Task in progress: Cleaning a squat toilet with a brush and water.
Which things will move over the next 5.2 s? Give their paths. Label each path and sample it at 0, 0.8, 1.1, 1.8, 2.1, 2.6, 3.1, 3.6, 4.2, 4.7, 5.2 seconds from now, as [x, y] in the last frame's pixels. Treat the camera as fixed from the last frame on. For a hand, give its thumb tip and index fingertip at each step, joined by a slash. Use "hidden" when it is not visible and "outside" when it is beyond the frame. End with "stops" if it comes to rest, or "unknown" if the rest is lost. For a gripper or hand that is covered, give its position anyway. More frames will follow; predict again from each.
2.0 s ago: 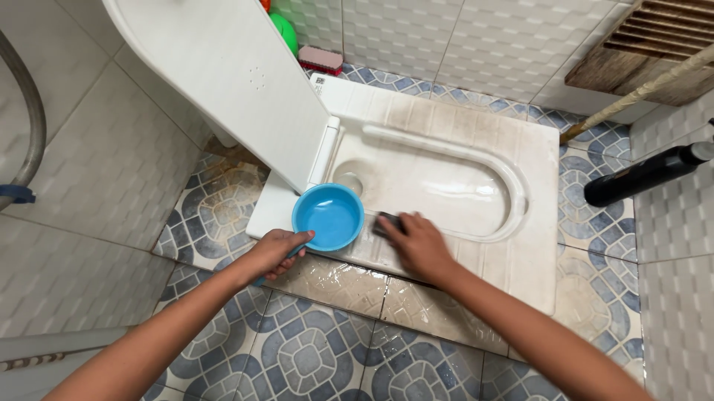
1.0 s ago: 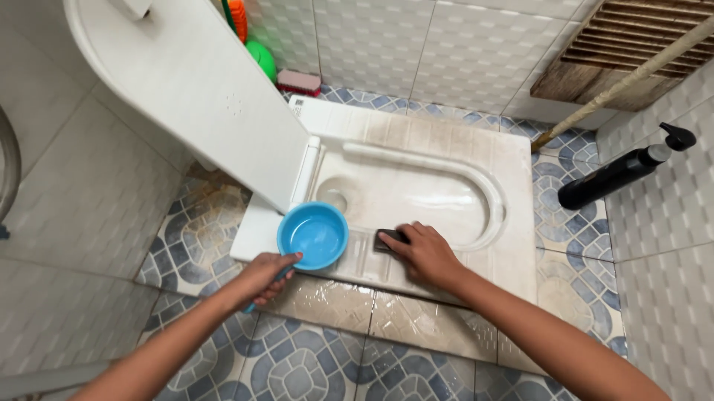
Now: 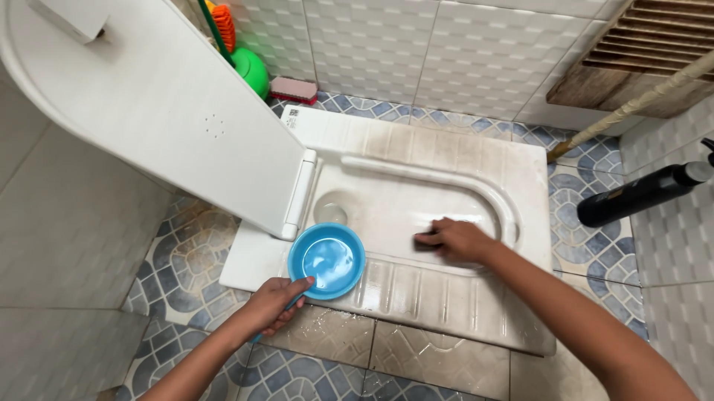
dark scrubbing brush: [427, 241] [411, 232] [444, 233] [446, 231] [430, 226] [405, 231] [395, 226] [458, 220] [400, 213] [426, 212] [429, 213]
right hand: [439, 253]/[414, 238] [422, 242]/[400, 230] [457, 247]/[431, 231] [456, 241]/[435, 227] [436, 237]/[419, 222] [416, 240]/[394, 228] [401, 237]/[387, 224] [472, 227]/[449, 217] [409, 219]/[394, 207] [432, 223]/[420, 206] [441, 221]/[422, 205]

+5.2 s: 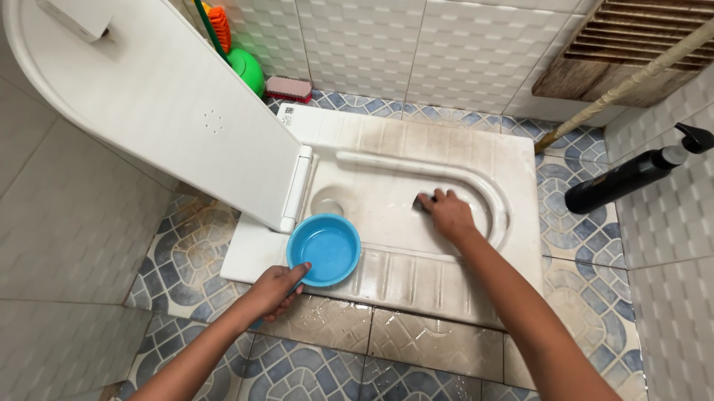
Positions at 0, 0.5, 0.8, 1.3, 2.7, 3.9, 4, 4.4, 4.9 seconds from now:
dark scrubbing brush: [425, 203] [436, 209] [437, 200] [423, 226] [430, 217] [409, 240] [411, 236] [441, 195] [408, 228]
right hand: [437, 210]/[418, 194] [446, 224]/[426, 208] [445, 215]/[434, 192] [431, 240]/[414, 220] [435, 232]/[422, 211] [414, 253]/[397, 235] [417, 250]/[401, 229] [447, 195]/[443, 186] [414, 246]/[401, 227]

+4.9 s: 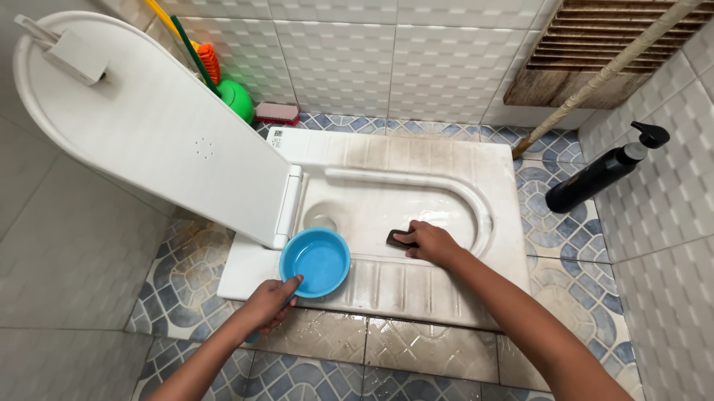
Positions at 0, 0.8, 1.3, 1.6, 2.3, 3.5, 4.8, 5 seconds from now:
blue plastic water dipper: [315, 262] [308, 261] [353, 261] [441, 232] [489, 179] [501, 217] [373, 243] [366, 257]
dark scrubbing brush: [400, 238] [418, 209] [437, 249] [471, 247] [498, 215] [546, 241] [526, 252] [527, 248]
left hand: [300, 275]/[289, 303] [295, 276]/[283, 304] [337, 280]/[325, 305] [430, 255]/[415, 265] [484, 205]/[465, 208] [492, 239]/[473, 244] [361, 279]/[341, 281] [351, 277]/[341, 294]
right hand: [407, 255]/[393, 237] [427, 226]/[415, 203] [431, 252]/[430, 231] [468, 224]/[448, 231] [510, 192]/[491, 203] [548, 224]/[532, 237] [537, 244]/[517, 244] [542, 234]/[516, 239]

